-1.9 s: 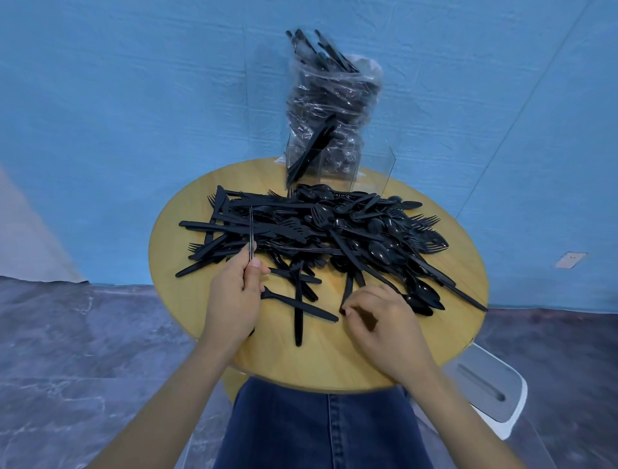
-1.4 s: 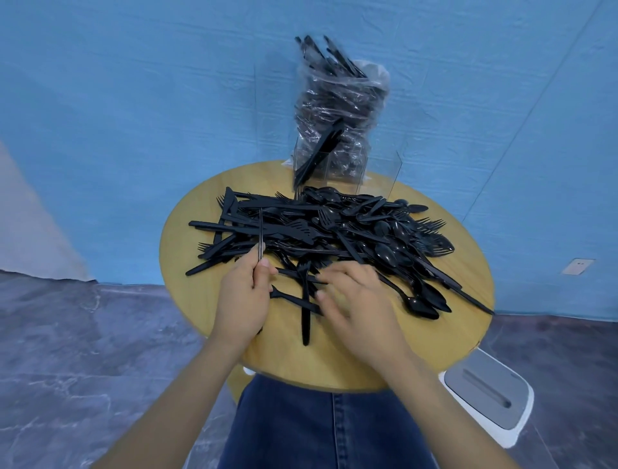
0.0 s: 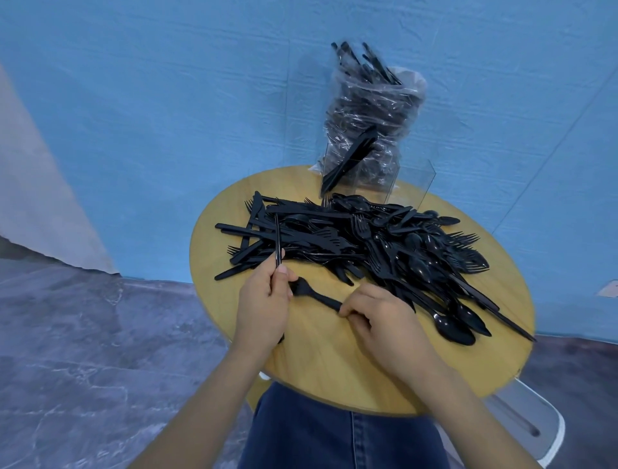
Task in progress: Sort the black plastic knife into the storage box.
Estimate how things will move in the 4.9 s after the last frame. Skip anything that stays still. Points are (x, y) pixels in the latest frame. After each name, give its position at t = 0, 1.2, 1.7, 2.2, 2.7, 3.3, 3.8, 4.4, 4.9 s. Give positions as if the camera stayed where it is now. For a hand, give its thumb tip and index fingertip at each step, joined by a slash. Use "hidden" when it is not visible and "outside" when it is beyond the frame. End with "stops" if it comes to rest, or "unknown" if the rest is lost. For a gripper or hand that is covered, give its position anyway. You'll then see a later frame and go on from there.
bunch of black plastic knives: (279, 271) (227, 211) (232, 215) (237, 218) (283, 194) (312, 220) (300, 221) (308, 229) (307, 230)
black plastic knife: hidden (282, 232) (277, 239) (293, 213) (310, 211) (328, 205) (320, 226) (312, 228) (309, 230)
left hand: (279, 261)/(295, 276) (227, 209)/(243, 214) (233, 214)/(246, 225) (238, 214)/(250, 229) (284, 193)/(301, 197) (311, 218)/(331, 227) (298, 222)/(320, 226) (305, 220)/(323, 236) (304, 234)/(320, 214)
right hand: (353, 315)/(341, 316) (273, 223)/(283, 233) (275, 237)/(276, 232) (300, 214)/(306, 213) (310, 214)/(305, 208) (322, 201)/(342, 171) (351, 181)/(350, 183) (329, 175)/(336, 180) (324, 186)/(311, 171)

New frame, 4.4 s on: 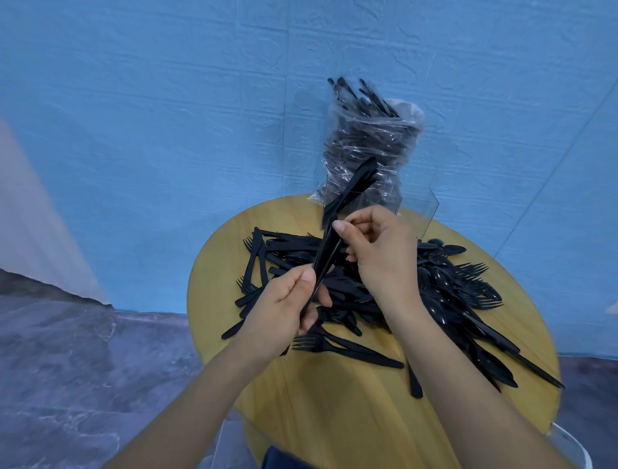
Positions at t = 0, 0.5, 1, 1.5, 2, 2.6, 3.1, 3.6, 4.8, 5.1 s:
bunch of black plastic knives: (315, 278) (313, 276) (276, 265) (235, 261) (238, 260) (243, 244) (313, 256) (321, 268) (312, 283) (253, 270)
black plastic knife: (319, 276) (315, 276) (279, 265) hidden hidden hidden hidden hidden hidden hidden
black plastic knife: hidden hidden hidden (304, 275) (310, 263) (321, 261) (338, 282) (360, 258) (315, 283) hidden
left hand: (312, 269)/(331, 283) (310, 282)/(326, 258) (273, 266)/(288, 279) (234, 254)/(250, 261) (236, 255)/(248, 269) (243, 243)/(256, 256) (315, 259)/(326, 238) (323, 268)/(349, 263) (315, 276)/(335, 272) (254, 263)/(271, 270)
right hand: (335, 218)/(343, 224) (329, 230)/(316, 214) (286, 228)/(284, 210) (301, 275)/(304, 257) (306, 267)/(313, 266) (326, 266)/(330, 266) (336, 291)/(344, 279) (374, 247)/(369, 243) (326, 234)/(325, 217) (299, 245)/(289, 230)

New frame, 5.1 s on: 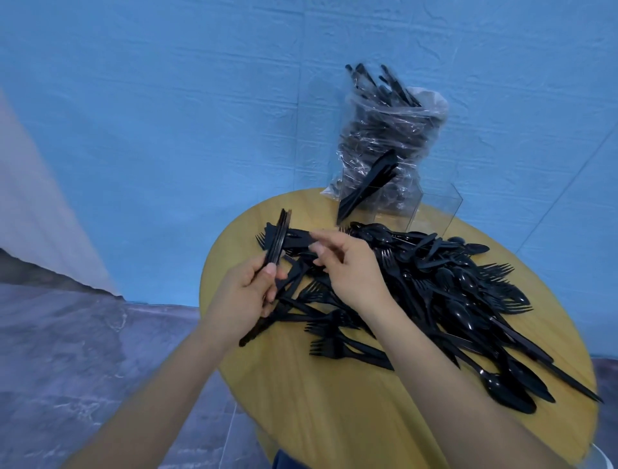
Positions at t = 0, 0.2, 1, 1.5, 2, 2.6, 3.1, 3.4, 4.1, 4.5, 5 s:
bunch of black plastic knives: (269, 270) (235, 266) (242, 259) (257, 263) (259, 254) (326, 256) (316, 255) (310, 255) (324, 265) (332, 275) (339, 276)
black plastic knife: hidden (279, 287) (313, 281) (341, 277) (360, 263) (353, 258) (328, 259) (322, 259) (337, 273) (347, 279) (346, 279)
black plastic knife: hidden hidden hidden hidden (361, 265) (354, 259) (332, 261) (330, 253) (371, 251) (383, 242) (384, 242)
left hand: (270, 262)/(288, 270) (239, 253)/(254, 254) (243, 252)/(256, 259) (257, 257)/(269, 265) (260, 247)/(274, 258) (337, 249)/(354, 244) (328, 248)/(341, 234) (322, 248)/(336, 236) (335, 258)/(349, 245) (342, 268)/(355, 245) (350, 272)/(366, 246)
right hand: (318, 243)/(307, 228) (305, 261)/(292, 251) (307, 278)/(308, 256) (333, 275)/(334, 271) (356, 261)/(353, 246) (351, 262)/(350, 244) (333, 260)/(323, 237) (334, 263)/(323, 243) (372, 255)/(352, 234) (336, 237)/(349, 243) (356, 226)/(350, 249)

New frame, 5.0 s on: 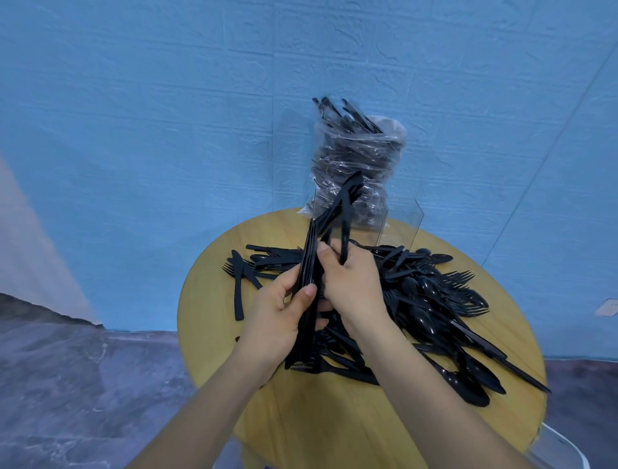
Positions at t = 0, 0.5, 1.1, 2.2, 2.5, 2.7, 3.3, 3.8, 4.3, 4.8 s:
bunch of black plastic knives: (304, 288) (289, 297) (284, 296) (227, 289) (202, 288) (203, 288) (204, 290) (245, 276) (288, 265) (308, 257)
black plastic knife: (344, 255) (342, 259) (314, 288) (230, 288) hidden hidden hidden hidden hidden hidden
pair of black plastic knives: (238, 284) (238, 284) (238, 284) (237, 285) (237, 285) (243, 281) (256, 256) (262, 272) (304, 259) (324, 256)
left hand: (314, 284)/(327, 259) (295, 288)/(310, 280) (290, 288)/(305, 272) (229, 277)/(244, 268) (201, 275)/(214, 279) (203, 276)/(217, 276) (205, 276)/(218, 274) (246, 262)/(258, 252) (291, 254)/(304, 240) (314, 247)/(329, 236)
right hand: (319, 242)/(313, 263) (331, 240)/(323, 252) (308, 266)/(303, 262) (242, 237)/(240, 236) (229, 270)/(244, 263) (239, 275)/(248, 262) (248, 247)/(251, 244) (257, 268)/(257, 266) (297, 255)/(297, 255) (321, 245)/(313, 238)

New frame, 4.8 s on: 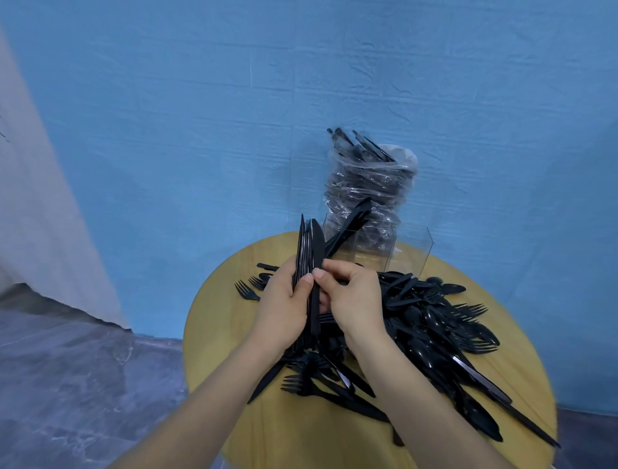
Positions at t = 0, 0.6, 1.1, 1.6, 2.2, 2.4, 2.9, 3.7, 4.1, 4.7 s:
bunch of black plastic knives: (303, 280) (305, 270) (313, 262) (337, 221) (361, 198) (351, 214) (346, 224) stops
pair of black plastic knives: (316, 280) (324, 268) (321, 263) hidden hidden hidden hidden hidden hidden hidden
black plastic knife: hidden hidden hidden hidden hidden hidden hidden (324, 281) (325, 266) (352, 274)
left hand: (308, 272)/(324, 261) (312, 259)/(324, 252) (319, 254)/(337, 247) (335, 223)/(349, 211) (329, 216)/(330, 209) (330, 220)/(332, 219) (329, 227)/(329, 218) (256, 312)/(261, 301) (257, 302)/(263, 293) (301, 277)/(300, 272)
right hand: (316, 269)/(309, 263) (329, 265)/(330, 254) (331, 249)/(316, 253) (334, 193)/(344, 196) (371, 170)/(380, 178) (358, 186)/(367, 182) (350, 183)/(358, 202) (317, 286)/(308, 276) (332, 269)/(325, 266) (353, 277)/(349, 278)

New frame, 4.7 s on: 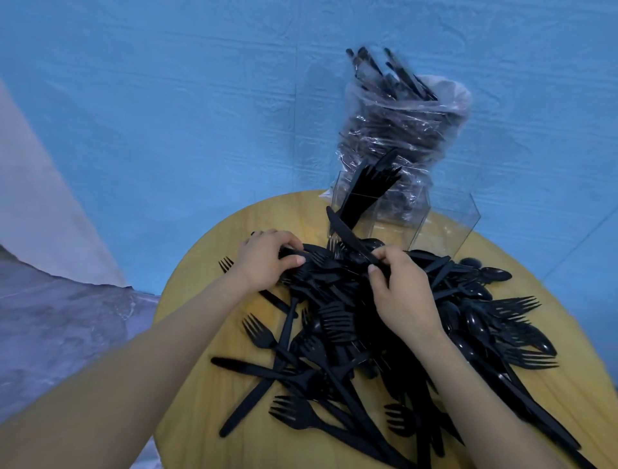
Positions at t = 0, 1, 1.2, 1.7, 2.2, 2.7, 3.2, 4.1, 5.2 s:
black plastic knife: (371, 256) (347, 216) (338, 229) (298, 256) (237, 263) (240, 255) (265, 240) (303, 253) (299, 278)
black plastic knife: (301, 254) (335, 219) (335, 230) (296, 257) (235, 263) (239, 255) (264, 240) (301, 253) (297, 278)
black plastic knife: hidden hidden hidden hidden hidden (312, 236) (316, 186) (307, 256) (302, 279)
black plastic knife: hidden hidden hidden hidden (300, 245) (304, 236) (324, 172) (306, 229) (313, 270)
left hand: (303, 255)/(302, 247) (300, 199)/(296, 184) (296, 202)/(294, 189) (267, 228)/(278, 219) (224, 230)/(239, 218) (233, 224)/(249, 214) (263, 213)/(274, 194) (295, 210)/(316, 200) (316, 232)/(348, 215)
right hand: (371, 261)/(366, 261) (355, 218)/(351, 228) (344, 230)/(337, 234) (302, 252)/(286, 236) (320, 243)/(313, 242) (312, 238)/(318, 240) (314, 198)/(316, 197) (303, 250)/(306, 261) (320, 222)/(345, 189)

